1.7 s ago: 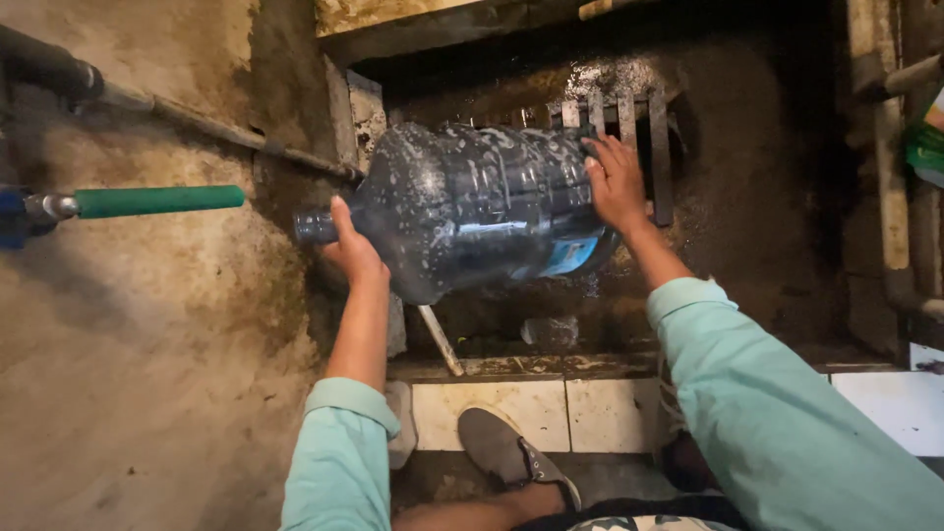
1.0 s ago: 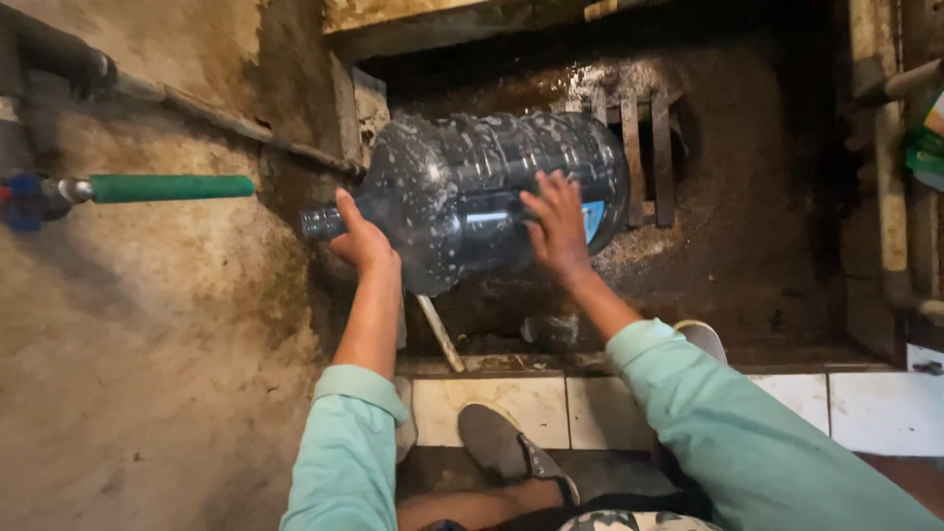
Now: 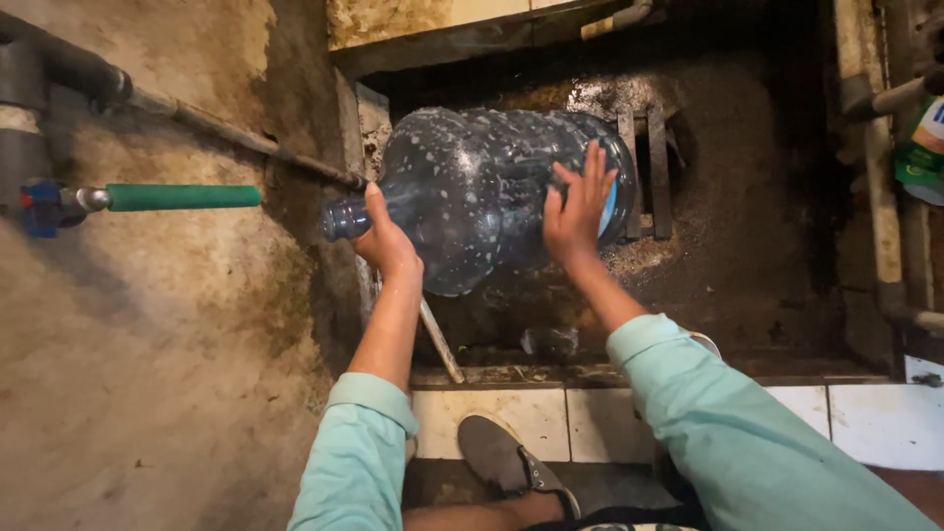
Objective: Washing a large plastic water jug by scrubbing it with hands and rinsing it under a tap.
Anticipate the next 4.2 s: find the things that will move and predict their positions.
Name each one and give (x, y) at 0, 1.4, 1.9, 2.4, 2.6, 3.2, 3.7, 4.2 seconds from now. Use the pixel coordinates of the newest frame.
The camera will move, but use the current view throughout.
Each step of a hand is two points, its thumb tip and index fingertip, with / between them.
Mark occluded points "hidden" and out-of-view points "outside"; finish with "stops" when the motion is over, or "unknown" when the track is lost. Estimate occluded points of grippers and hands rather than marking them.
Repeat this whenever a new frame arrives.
left hand: (375, 181)/(361, 194) (363, 188)/(370, 202) (369, 179)/(360, 195) (362, 186)/(365, 200) (364, 183)/(365, 197) (354, 202)/(366, 214) stops
right hand: (551, 186)/(555, 161) (606, 177)/(610, 157) (493, 234)/(494, 197) (542, 218)/(542, 189) (598, 209)/(607, 186) (634, 172)/(645, 168) (569, 209)/(574, 177) (509, 189)/(504, 166)

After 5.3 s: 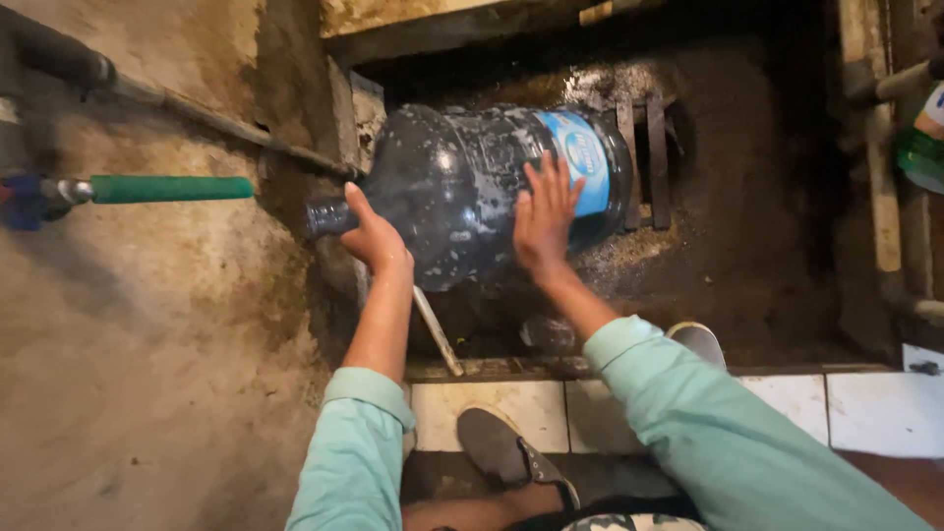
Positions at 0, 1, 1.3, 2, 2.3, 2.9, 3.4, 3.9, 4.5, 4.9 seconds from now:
large clear blue plastic water jug: (485, 192) (483, 194) (481, 196) (484, 200) (485, 198) (489, 199) (485, 198) (479, 201) (478, 213) (473, 213)
left hand: (350, 178)/(368, 202) (342, 190)/(353, 211) (346, 180)/(360, 206) (352, 187)/(360, 200) (351, 179)/(363, 204) (354, 180)/(369, 204) (353, 184)/(367, 212) (346, 187)/(360, 211) (329, 196)/(343, 219) (343, 185)/(348, 210)
right hand: (522, 192)/(522, 162) (553, 212)/(556, 182) (606, 212)/(625, 183) (599, 172)/(614, 150) (568, 197)/(569, 171) (464, 199)/(458, 161) (497, 201)/(484, 174) (586, 195)/(582, 167) (637, 179)/(634, 175) (582, 178)/(581, 157)

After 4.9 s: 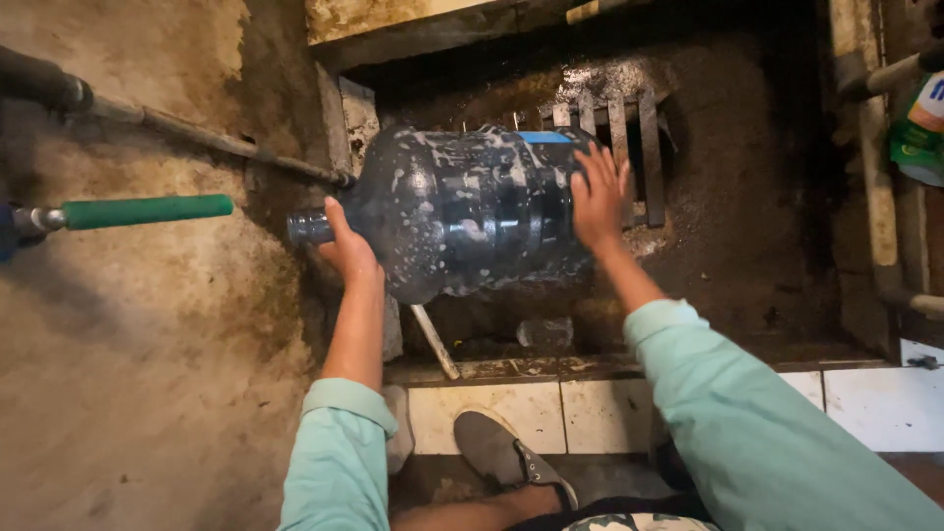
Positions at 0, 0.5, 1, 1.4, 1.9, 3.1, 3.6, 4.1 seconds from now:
right hand: (574, 172)/(573, 151) (569, 170)/(580, 141) (560, 233)/(581, 202) (536, 169)/(539, 139) (539, 176)/(548, 140) (491, 271)/(520, 221) (496, 236)/(516, 197) (462, 152)/(459, 112)

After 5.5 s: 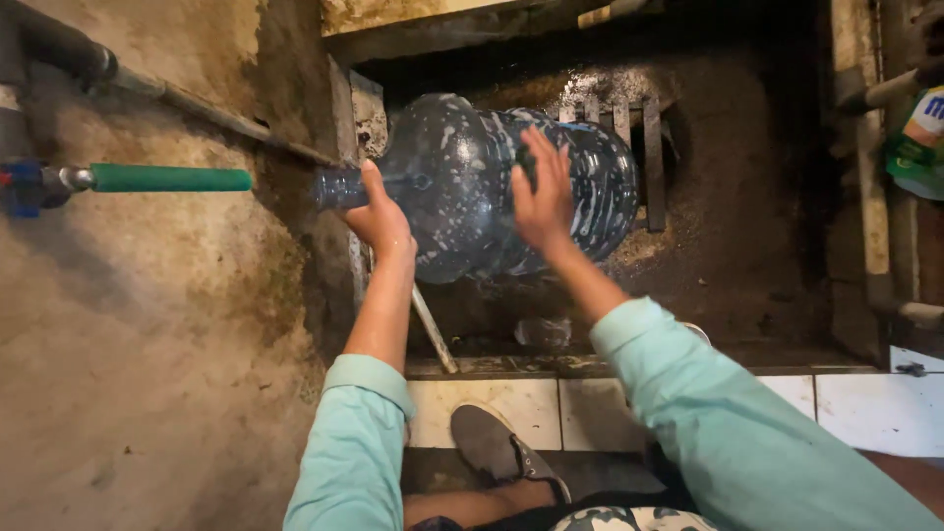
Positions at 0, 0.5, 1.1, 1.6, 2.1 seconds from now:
left hand: (369, 158)/(358, 177) (357, 155)/(354, 181) (356, 163)/(362, 181) (363, 176)/(359, 192) (352, 207)/(372, 213)
right hand: (515, 168)/(523, 133) (532, 240)/(534, 206) (512, 238)/(538, 200) (644, 184)/(651, 177) (607, 219)/(586, 228)

